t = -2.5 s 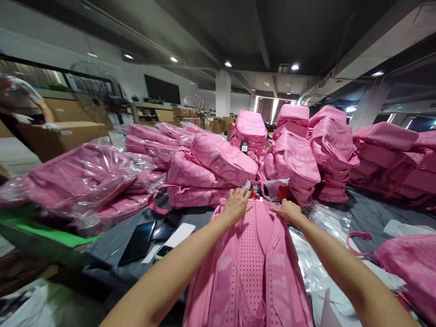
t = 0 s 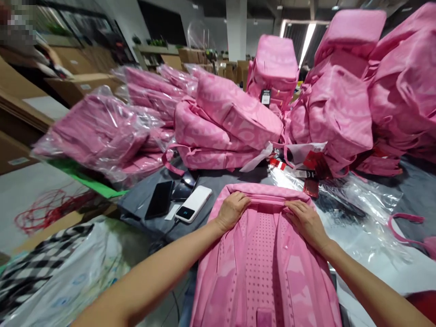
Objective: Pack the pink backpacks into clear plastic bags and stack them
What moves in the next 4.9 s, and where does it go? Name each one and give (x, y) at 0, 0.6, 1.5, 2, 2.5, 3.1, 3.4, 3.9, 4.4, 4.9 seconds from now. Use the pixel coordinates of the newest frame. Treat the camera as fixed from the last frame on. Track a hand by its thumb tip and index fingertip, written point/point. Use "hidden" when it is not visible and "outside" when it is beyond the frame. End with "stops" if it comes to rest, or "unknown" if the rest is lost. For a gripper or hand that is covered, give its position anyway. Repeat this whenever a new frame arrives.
pink backpack: (262, 268) (261, 250) (262, 233) (267, 222) (263, 224) (258, 227) (261, 233) (259, 227) (258, 272) (258, 254)
left hand: (250, 199)/(250, 203) (282, 212)/(275, 197) (277, 198)/(277, 188) (276, 198)/(277, 188) unknown
right hand: (284, 209)/(280, 204) (278, 188)/(278, 186) (267, 174)/(267, 171) (241, 175)/(232, 169) unknown

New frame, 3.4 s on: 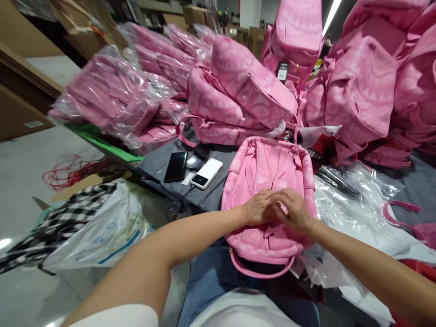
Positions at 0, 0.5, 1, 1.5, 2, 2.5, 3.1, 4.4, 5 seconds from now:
pink backpack: (269, 198) (266, 196) (261, 226) (262, 214) (262, 209) (264, 210) (263, 216) stops
clear plastic bag: (351, 200) (351, 200) (351, 200) (351, 200) (349, 193) (343, 172) (325, 195) (325, 199) (321, 209)
left hand: (276, 210)/(278, 205) (275, 209)/(279, 188) (277, 236)/(277, 208) (280, 211)/(284, 193) (279, 212)/(283, 193) (283, 207)/(283, 190) (309, 190)/(304, 198) (283, 165)/(286, 166) (294, 164)/(296, 167)
right hand: (273, 202)/(265, 199) (258, 245)/(253, 240) (287, 191)/(284, 183) (315, 189)/(316, 188) (308, 185)/(313, 190) (386, 148)/(374, 159) (365, 228)/(355, 223) (377, 249)/(368, 237) (366, 281)/(361, 271)

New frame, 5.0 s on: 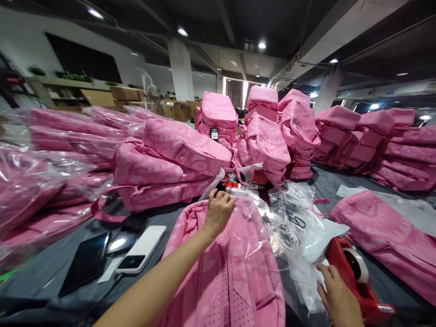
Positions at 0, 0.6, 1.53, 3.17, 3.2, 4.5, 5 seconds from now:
pink backpack: (223, 272) (223, 272) (223, 272) hidden hidden (227, 242) (227, 242)
clear plastic bag: (272, 232) (265, 191) (223, 202) hidden hidden (221, 261) (221, 264)
hang tags with white paper wrap: hidden hidden hidden hidden hidden (283, 313) outside
right hand: (319, 278)/(315, 271) (302, 191)/(309, 200) (255, 210)/(253, 208) unknown

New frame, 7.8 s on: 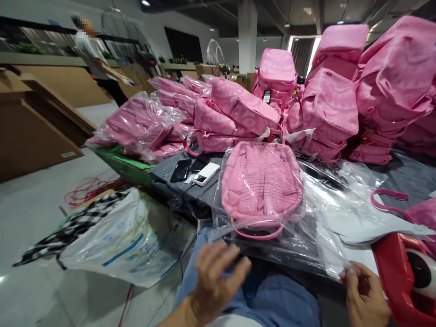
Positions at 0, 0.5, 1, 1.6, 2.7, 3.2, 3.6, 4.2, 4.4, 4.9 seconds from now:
clear plastic bag: (267, 204) (258, 207) (255, 214) (259, 210) (259, 198) stops
left hand: (241, 261)/(248, 261) (183, 256)/(173, 275) (179, 252)/(186, 249) (189, 235)/(192, 246) (181, 233)/(187, 239) (241, 244)/(236, 221) (245, 266)/(236, 239) (232, 230)/(234, 234) (237, 221)/(236, 226) (240, 218)/(234, 228)
right hand: (345, 263)/(347, 259) (337, 275)/(346, 291) (351, 282)/(348, 276) (320, 250)/(324, 259) (335, 226)/(335, 229) (336, 231)/(326, 233) (343, 230)/(346, 236) (344, 225)/(347, 231) (343, 223)/(346, 229) (334, 216)/(339, 227)

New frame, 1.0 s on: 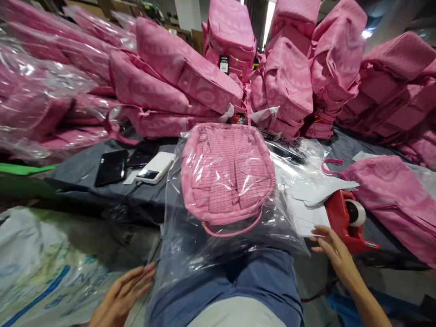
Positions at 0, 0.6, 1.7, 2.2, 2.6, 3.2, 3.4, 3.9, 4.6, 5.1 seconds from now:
clear plastic bag: (228, 200) (234, 196) (232, 184) (233, 185) (231, 185) (230, 185) (231, 183) (232, 184) (228, 181) (229, 182)
left hand: (139, 270)/(149, 260) (150, 246)/(158, 255) (135, 248)/(148, 251) (220, 236)/(211, 214) (228, 256)/(214, 233) (208, 227)/(210, 230) (212, 214)/(211, 220) (215, 210)/(210, 222) (215, 212)/(209, 221) (212, 214)/(208, 223)
right hand: (314, 235)/(310, 230) (291, 218)/(293, 223) (302, 197)/(301, 197) (304, 200)/(294, 203) (309, 199)/(309, 202) (310, 194)/(310, 198) (309, 193)/(310, 196) (302, 189)/(304, 196) (296, 190)/(300, 199) (288, 183)/(292, 191)

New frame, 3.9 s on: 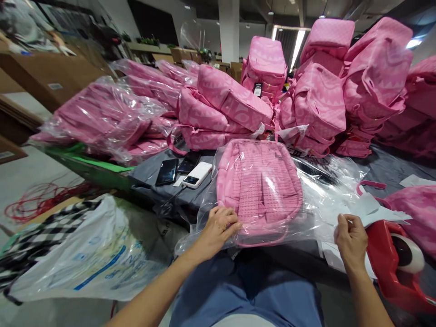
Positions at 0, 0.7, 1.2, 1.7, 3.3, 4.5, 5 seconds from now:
left hand: (243, 221)/(237, 232) (243, 223)/(237, 231) (240, 225)/(235, 233) (240, 224)/(235, 233) (241, 223)/(234, 233) (226, 219)/(219, 227) (225, 220)/(221, 225)
right hand: (334, 211)/(336, 219) (327, 212)/(331, 222) (318, 203)/(321, 212) unknown

